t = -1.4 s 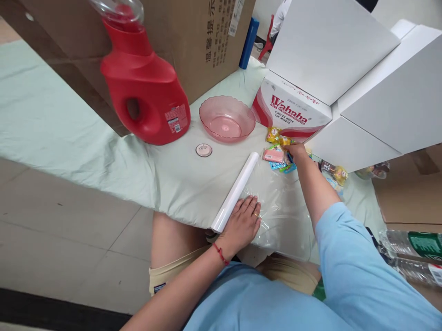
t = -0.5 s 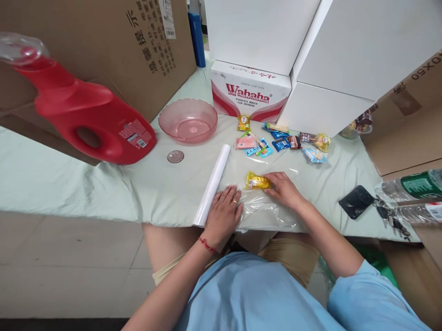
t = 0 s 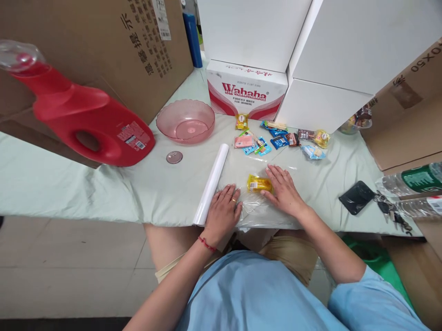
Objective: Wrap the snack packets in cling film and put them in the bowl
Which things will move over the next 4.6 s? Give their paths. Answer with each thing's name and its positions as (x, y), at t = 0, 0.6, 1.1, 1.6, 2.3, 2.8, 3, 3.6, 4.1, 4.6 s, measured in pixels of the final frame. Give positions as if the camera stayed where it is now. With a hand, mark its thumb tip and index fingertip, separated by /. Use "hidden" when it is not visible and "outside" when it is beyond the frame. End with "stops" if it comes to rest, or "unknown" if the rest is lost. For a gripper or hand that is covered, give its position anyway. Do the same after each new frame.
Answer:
white cling film roll: (212, 185) (212, 185) (212, 185) (211, 183) (205, 187) (204, 191) (202, 192) (159, 200) (135, 182) (136, 191)
left hand: (240, 203)/(240, 191) (239, 204)/(241, 191) (231, 202)/(235, 196) (218, 178)/(209, 176) (212, 169)/(207, 183) (207, 173)/(205, 187) (201, 172)/(201, 186) (163, 184)/(162, 191) (147, 178)/(135, 180) (200, 182)/(202, 177)
right hand: (261, 193)/(261, 172) (246, 189)/(245, 171) (233, 183)/(229, 169) (232, 183)/(227, 172) (222, 181)/(227, 168) (221, 184)/(224, 171) (221, 185)/(224, 171) (223, 184)/(226, 172) stops

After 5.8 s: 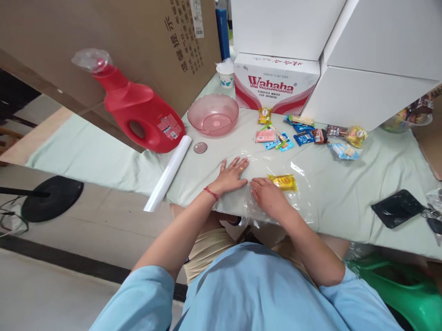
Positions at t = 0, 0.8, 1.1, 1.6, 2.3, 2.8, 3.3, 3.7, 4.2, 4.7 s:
yellow snack packet: (282, 183) (282, 183) (282, 183) (282, 183) (284, 180) (269, 186) stops
clear cling film sheet: (276, 191) (270, 190) (270, 190) (271, 188) (271, 191) (267, 191) (267, 189) (268, 175) (270, 177) (268, 179)
left hand: (245, 180)/(250, 162) (232, 175)/(236, 164) (232, 204)/(252, 192) (240, 195)/(243, 196) (237, 207)/(238, 210) (237, 206)/(237, 209) (236, 202)/(235, 205) (237, 173)/(236, 177) (222, 171)/(221, 168) (264, 186)/(267, 177)
right hand: (252, 191)/(248, 185) (297, 222)/(291, 209) (304, 222)/(299, 209) (312, 207)/(303, 206) (286, 184)/(282, 174) (275, 192)/(271, 178) (298, 219)/(292, 216) (300, 177)/(298, 181) (303, 176)/(301, 172) (276, 183)/(266, 180)

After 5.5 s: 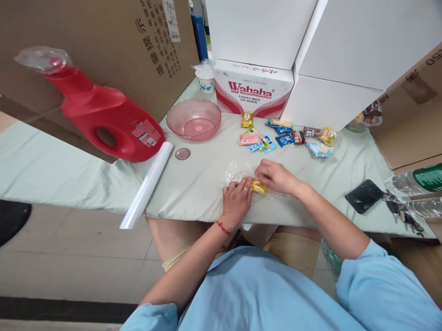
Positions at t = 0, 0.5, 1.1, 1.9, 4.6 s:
yellow snack packet: (256, 187) (251, 186) (258, 186) (256, 182) (328, 147)
clear cling film sheet: (254, 181) (253, 186) (263, 187) (263, 186) (328, 147)
left hand: (250, 190)/(251, 180) (222, 182)/(226, 177) (243, 185)/(243, 183) (254, 200)/(260, 185) (245, 212)/(253, 210)
right hand: (256, 177)/(255, 179) (250, 193)/(245, 190) (251, 195)/(244, 194) (281, 190)/(281, 191) (329, 152)/(329, 147)

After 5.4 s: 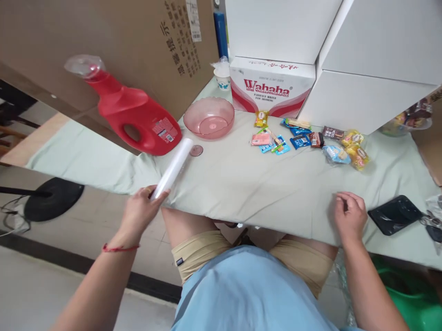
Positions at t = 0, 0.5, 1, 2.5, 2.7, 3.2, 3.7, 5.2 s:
white cling film roll: (170, 175) (235, 186) (257, 197) (240, 221) (236, 222) (236, 220) (237, 216) (214, 185)
clear cling film sheet: hidden hidden hidden (276, 219) (276, 219) (277, 217) (277, 212) (264, 191)
left hand: (164, 189)/(159, 192) (233, 207)/(230, 201) (252, 215)/(253, 214) (251, 215)/(242, 214) (243, 206)/(240, 210) (246, 215)/(238, 209) (248, 215)/(240, 208) (227, 186)/(216, 180)
right hand: (337, 198)/(333, 195) (282, 198)/(276, 204) (266, 198)/(266, 210) (301, 212)/(307, 227) (309, 212)/(312, 227) (314, 211)/(316, 224) (322, 204)/(324, 214) (305, 187)/(310, 191)

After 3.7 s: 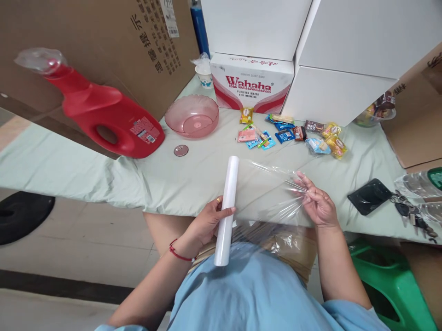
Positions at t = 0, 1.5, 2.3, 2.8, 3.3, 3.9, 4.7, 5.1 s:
white cling film roll: (227, 211) (203, 183) (207, 183) stops
yellow snack packet: (246, 116) (246, 116) (246, 116) (246, 116) (245, 114) (248, 136) (268, 153) (257, 176)
clear cling film sheet: (268, 204) (254, 186) (255, 183) (258, 188) stops
left hand: (238, 208)/(230, 203) (216, 182)/(205, 178) (211, 182)/(201, 171) (253, 198)/(253, 183) (257, 203)/(254, 185) stops
right hand: (308, 192)/(310, 201) (293, 178)/(297, 182) (287, 178)/(294, 185) (297, 177)/(306, 183) (244, 114)/(257, 109) (251, 143)/(247, 129) (272, 162)/(273, 155) (264, 167)/(268, 174)

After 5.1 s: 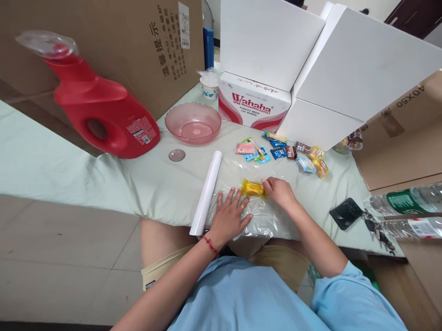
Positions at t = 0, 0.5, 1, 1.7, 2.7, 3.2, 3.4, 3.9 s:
white cling film roll: (207, 192) (207, 192) (207, 192) (200, 191) (137, 186) (142, 179) (136, 177) (136, 182)
left hand: (252, 214)/(249, 198) (252, 214)/(250, 197) (229, 197)/(227, 192) (204, 187)/(197, 189) (157, 185)/(154, 190) (155, 179)/(142, 183) (148, 172)/(134, 175) (222, 184)/(227, 183)
right hand: (261, 180)/(264, 187) (260, 189)/(255, 175) (256, 197)/(250, 184) (214, 190)/(221, 174) (215, 192)/(224, 177) (220, 191)/(221, 176) (222, 189)/(220, 181) (225, 189)/(225, 173)

